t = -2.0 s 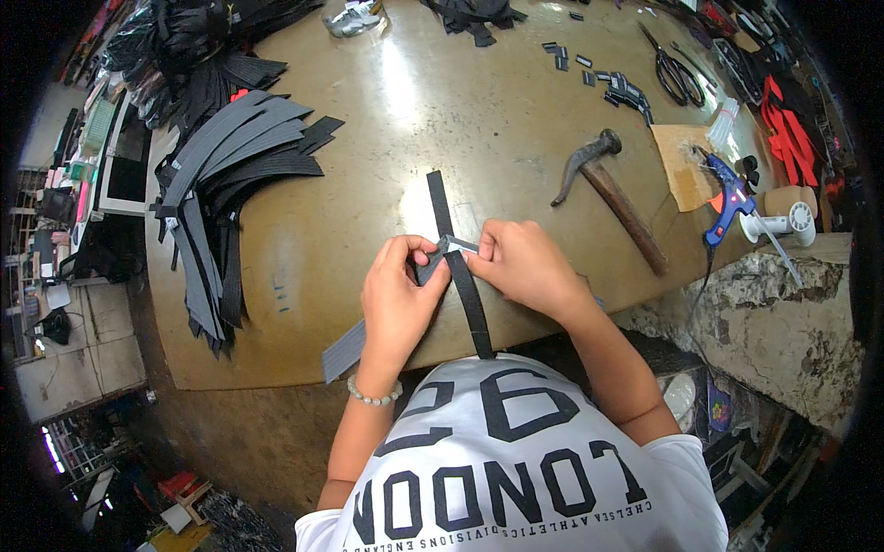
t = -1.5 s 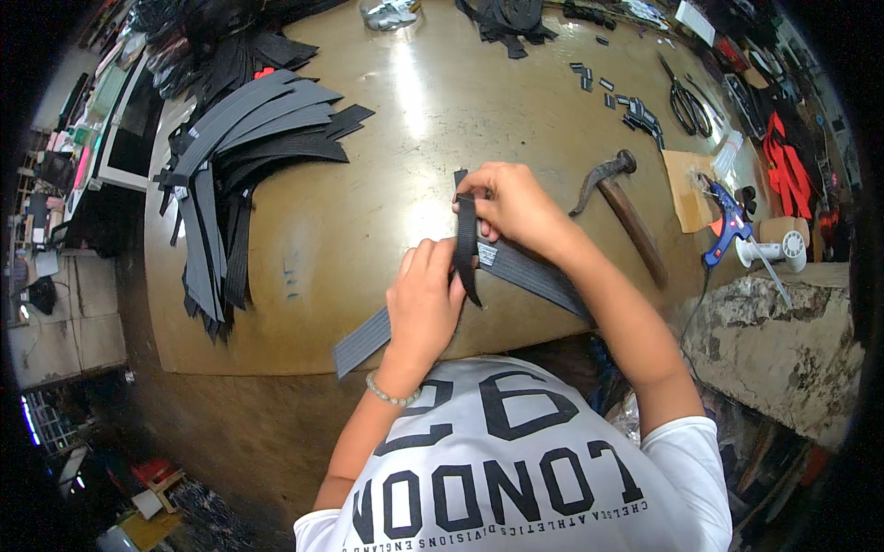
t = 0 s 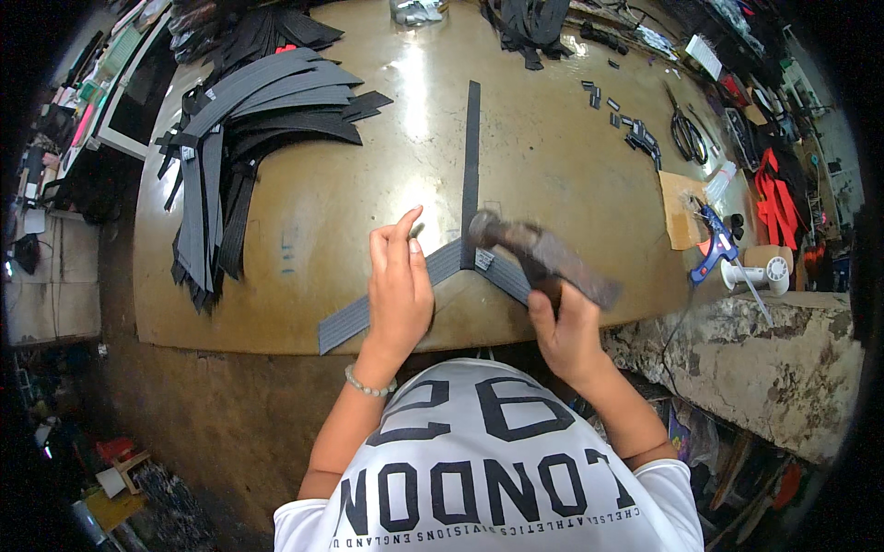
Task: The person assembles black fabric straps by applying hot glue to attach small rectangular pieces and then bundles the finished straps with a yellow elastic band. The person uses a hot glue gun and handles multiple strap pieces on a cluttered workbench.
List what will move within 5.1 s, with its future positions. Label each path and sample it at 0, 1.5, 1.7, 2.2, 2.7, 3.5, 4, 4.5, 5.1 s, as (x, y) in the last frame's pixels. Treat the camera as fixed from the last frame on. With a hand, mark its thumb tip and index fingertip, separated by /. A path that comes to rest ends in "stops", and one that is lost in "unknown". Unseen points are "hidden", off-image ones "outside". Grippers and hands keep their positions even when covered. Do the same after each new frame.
gray and black Y-shaped strap: (467, 254) (171, 127) (200, 112) (200, 112) hidden hidden hidden hidden hidden
wooden-handled hammer: (541, 269) (631, 238) (640, 235) stops
stack of gray and black straps: (228, 132) (228, 132) (228, 132) (230, 142) (225, 144) (350, 119) (327, 129) stops
wooden drawer: hidden hidden hidden hidden hidden hidden (315, 325) (301, 348) (285, 333)
yellow plastic band: hidden hidden hidden hidden hidden hidden hidden (296, 343) (328, 343)
left hand: (412, 246)/(417, 212) (203, 132)/(180, 131) (246, 157)/(174, 149) (225, 162)/(180, 160) (267, 167)/(192, 146) (343, 172)/(311, 96) (291, 333)/(311, 312) (311, 366)/(325, 342) (347, 352)/(328, 336)
right hand: (511, 288)/(530, 277) (622, 212)/(658, 177) (388, 155)/(350, 48) (305, 116)/(298, 94) (269, 148)/(233, 81) (396, 158)/(414, 94) (434, 217)/(426, 153) (426, 342)/(422, 323) (518, 370)/(509, 373)

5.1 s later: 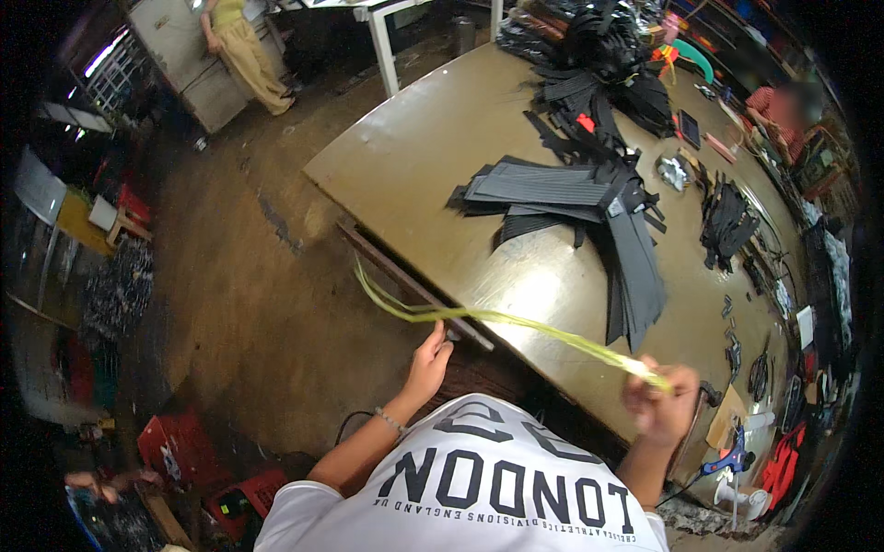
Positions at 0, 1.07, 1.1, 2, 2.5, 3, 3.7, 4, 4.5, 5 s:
yellow plastic band: (504, 319) (695, 213) (694, 208) (593, 272) (607, 299) (613, 295) (621, 299) (617, 295) (627, 298) (634, 294)
left hand: (450, 342)/(442, 319) (602, 104)/(598, 134) (596, 94)/(595, 124) (701, 194)/(702, 175) (711, 258)/(716, 236) (710, 260)/(715, 242) (713, 250)/(718, 242) (715, 239)/(717, 229) (716, 244)/(717, 236) (716, 252)/(727, 242)
right hand: (660, 394)/(645, 399) (797, 319)/(797, 316) (796, 320)/(795, 318) (722, 255)/(713, 225) (735, 261)/(728, 252) (729, 257)/(722, 251) (741, 252)/(725, 246) (754, 255)/(742, 239) (729, 255)/(726, 244) (731, 257)/(724, 259)

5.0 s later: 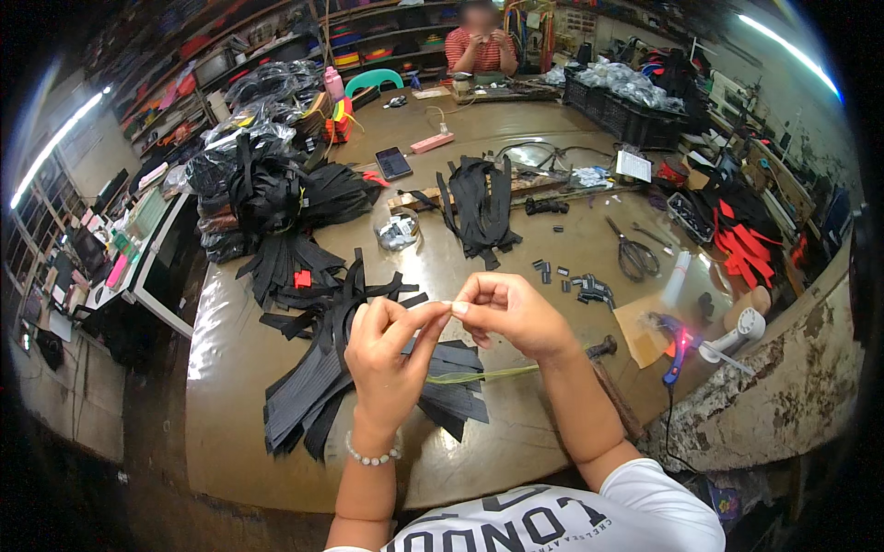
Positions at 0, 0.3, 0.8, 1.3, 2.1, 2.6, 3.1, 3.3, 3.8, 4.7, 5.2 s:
yellow plastic band: (445, 378) (435, 380) (446, 389) (463, 371) (439, 358) (434, 373) (428, 393) (424, 399) (387, 428) (375, 425) (369, 426)
left hand: (441, 319)/(439, 303) (429, 311)/(424, 301) (430, 302)/(432, 297) (444, 304)/(434, 294) (440, 305)/(436, 303) (433, 313)/(435, 304) (429, 317)/(428, 301) (428, 324)/(426, 305) (423, 315)/(426, 312) (411, 333)/(418, 336) (413, 338)/(421, 340)
right hand: (456, 309)/(456, 312) (445, 310)/(449, 307) (446, 299)/(452, 294) (463, 286)/(463, 291) (462, 291)/(468, 288) (459, 291)/(465, 284) (448, 307)/(449, 302) (446, 312)/(449, 306) (439, 314)/(428, 302) (434, 335)/(420, 325) (435, 342)/(421, 330)

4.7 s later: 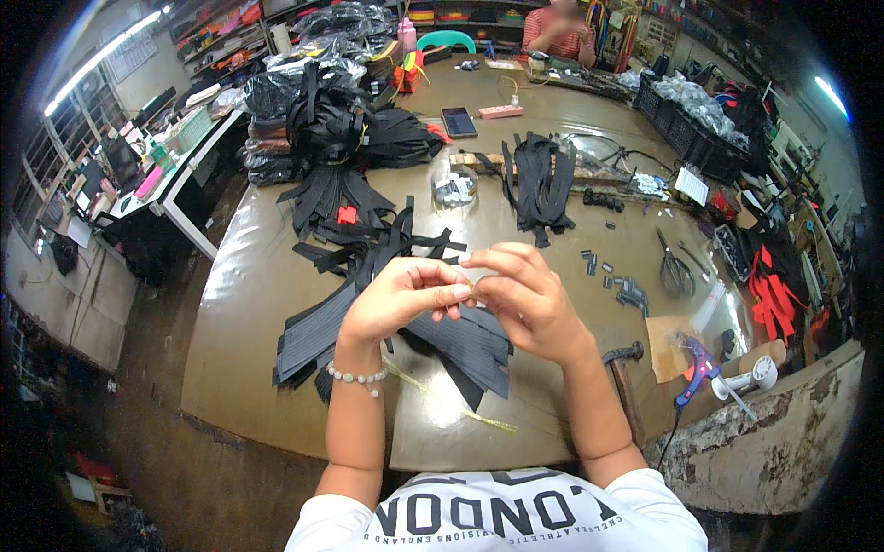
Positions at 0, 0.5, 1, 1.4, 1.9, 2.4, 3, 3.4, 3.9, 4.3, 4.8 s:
yellow plastic band: (403, 377) (396, 376) (412, 379) (415, 380) (422, 380) (427, 380) (423, 378) (417, 374) (430, 381) stops
left hand: (462, 289)/(467, 294) (465, 294)/(470, 298) (462, 281)/(459, 274) (479, 274)/(478, 270) (466, 252)/(469, 252) (474, 263)/(478, 256) (480, 271)/(480, 264) (451, 243)/(456, 242) (476, 259)/(484, 263) (494, 266)/(497, 262) (493, 279)/(493, 274)
right hand: (486, 296)/(478, 282) (486, 303)/(478, 288) (474, 282)/(476, 273) (484, 268)/(479, 262) (480, 265)/(479, 251) (489, 276)/(494, 265) (499, 270)/(504, 259) (520, 249)/(511, 234) (497, 267)/(496, 253) (514, 255)/(513, 251) (513, 285)/(508, 267)

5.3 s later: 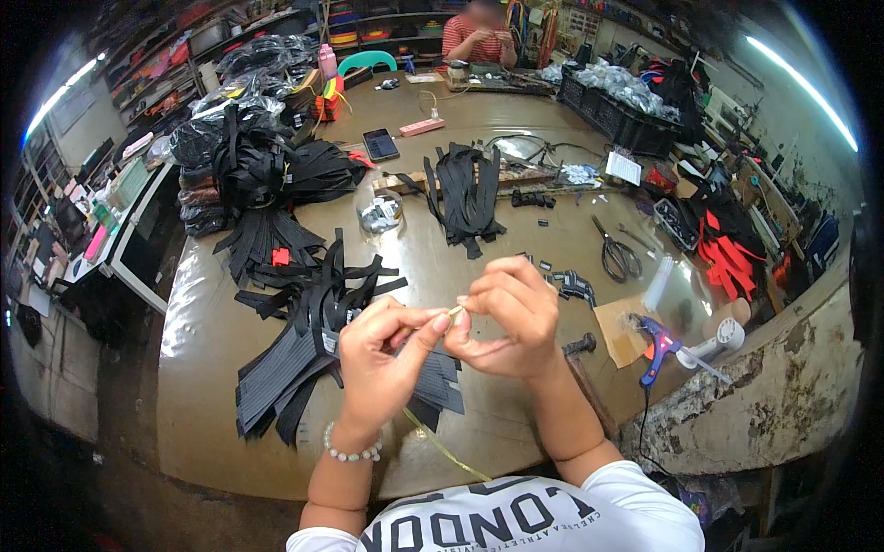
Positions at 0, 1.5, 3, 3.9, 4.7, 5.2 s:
yellow plastic band: (416, 421) (422, 318) (414, 312) (386, 256) (436, 283) (469, 296)
left hand: (444, 318)/(440, 304) (424, 308)/(424, 301) (408, 290)/(407, 286) (206, 290)/(216, 290) (361, 339)/(335, 292) (347, 368)/(367, 324)
right hand: (459, 309)/(471, 304) (437, 261)/(426, 258) (420, 285)/(415, 280) (611, 219)/(604, 219) (499, 283)/(483, 295) (570, 263)/(569, 263)

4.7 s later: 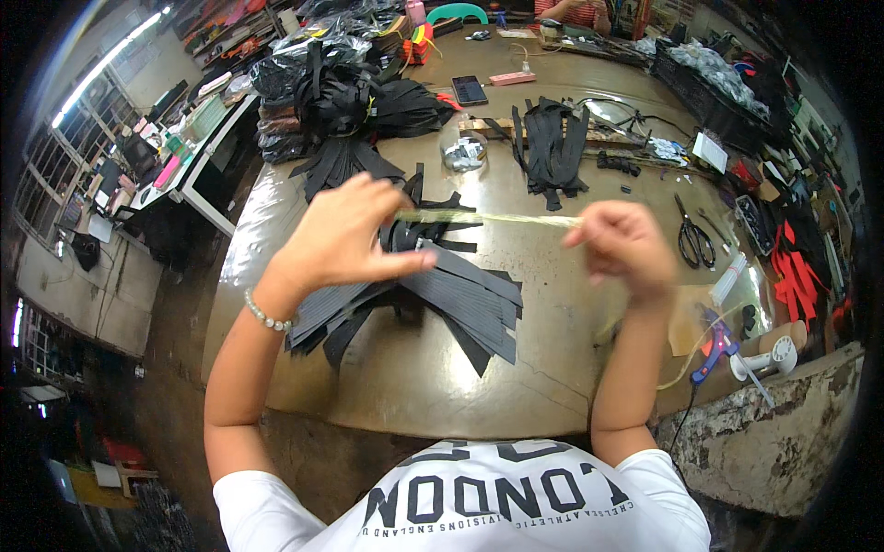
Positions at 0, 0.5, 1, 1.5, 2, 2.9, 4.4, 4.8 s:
stack of gray and black straps: (394, 279) (413, 272) (409, 266) (411, 268) (425, 281) (331, 165) (408, 304) (408, 304)
yellow plastic band: (511, 218) (543, 246) (555, 240) (541, 236) (527, 221) (460, 142) (415, 323) (422, 306)
left hand: (426, 265)/(408, 216) (408, 300)/(436, 259) (410, 297)/(439, 255) (412, 301)/(431, 269) (415, 308)/(441, 267) (352, 118)/(349, 101) (457, 244)/(430, 239) (445, 287)/(433, 283)
right hand: (574, 226)/(557, 238) (647, 230)/(646, 231) (637, 218)/(639, 217) (636, 214)/(637, 213) (605, 180)/(606, 178) (554, 195)/(555, 193) (480, 312)/(486, 306) (456, 296)/(450, 288)

